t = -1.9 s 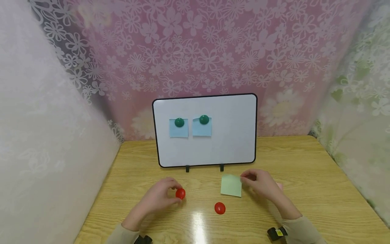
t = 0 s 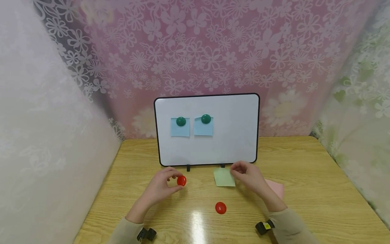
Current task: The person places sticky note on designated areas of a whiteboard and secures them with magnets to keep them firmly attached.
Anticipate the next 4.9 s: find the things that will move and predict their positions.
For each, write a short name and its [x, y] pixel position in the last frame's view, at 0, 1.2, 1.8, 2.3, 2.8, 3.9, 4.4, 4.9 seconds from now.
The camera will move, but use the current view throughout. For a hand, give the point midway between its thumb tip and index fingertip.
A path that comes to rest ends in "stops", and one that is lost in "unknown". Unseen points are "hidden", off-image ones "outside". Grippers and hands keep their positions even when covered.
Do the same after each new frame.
light green sticky note: [224, 178] [210, 170] [198, 166] [193, 165] [188, 158] [182, 155] stops
round red magnet: [182, 180] [181, 175] [179, 168] [178, 164] [178, 158] [177, 150] [178, 148] [179, 147]
left hand: [187, 182] [187, 177] [185, 170] [185, 166] [184, 159] [182, 150] [183, 148] [184, 147]
right hand: [234, 170] [222, 165] [210, 162] [203, 160] [199, 154] [193, 150] stops

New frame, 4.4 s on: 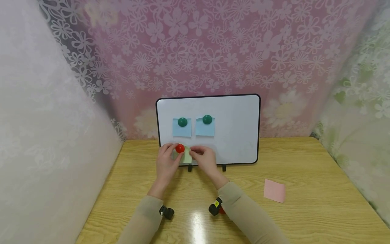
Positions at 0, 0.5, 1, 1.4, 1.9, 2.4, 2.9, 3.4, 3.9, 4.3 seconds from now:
left hand: [185, 148] [186, 147] [186, 147] [186, 147] [186, 146] [187, 146] [187, 147] [188, 148] [190, 152] [194, 158]
right hand: [194, 150] [194, 150] [194, 150] [194, 150] [194, 150] [194, 150] [197, 151] [202, 152] [208, 155] [214, 159]

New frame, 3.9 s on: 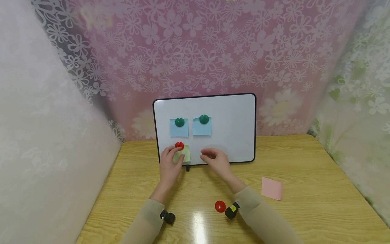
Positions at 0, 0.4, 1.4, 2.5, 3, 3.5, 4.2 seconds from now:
left hand: [187, 152] [192, 157] [206, 169] [224, 191] [229, 203] [230, 208] [228, 207]
right hand: [205, 154] [211, 158] [245, 169] [275, 176] [284, 181] [284, 187] [282, 187]

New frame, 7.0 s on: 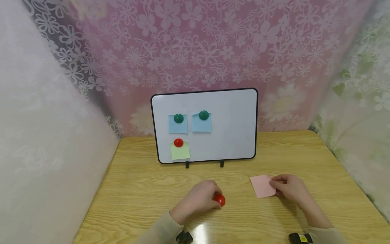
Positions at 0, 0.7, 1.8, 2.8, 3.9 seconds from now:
round red magnet: [220, 200] [216, 191] [210, 178] [207, 171] [203, 161]
pink sticky note: [263, 186] [259, 184] [246, 180] [224, 171] [211, 158]
left hand: [225, 201] [221, 193] [215, 180] [212, 172] [209, 162]
right hand: [274, 181] [270, 179] [257, 175] [236, 168] [222, 156]

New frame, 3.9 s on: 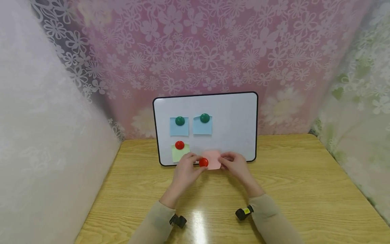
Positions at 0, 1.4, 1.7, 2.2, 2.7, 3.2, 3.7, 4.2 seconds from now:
round red magnet: [204, 163] [201, 151] [201, 149] [202, 147] stops
pink sticky note: [212, 160] [207, 154] stops
left hand: [209, 164] [206, 152] [207, 150] [207, 147] stops
right hand: [223, 158] [217, 152] stops

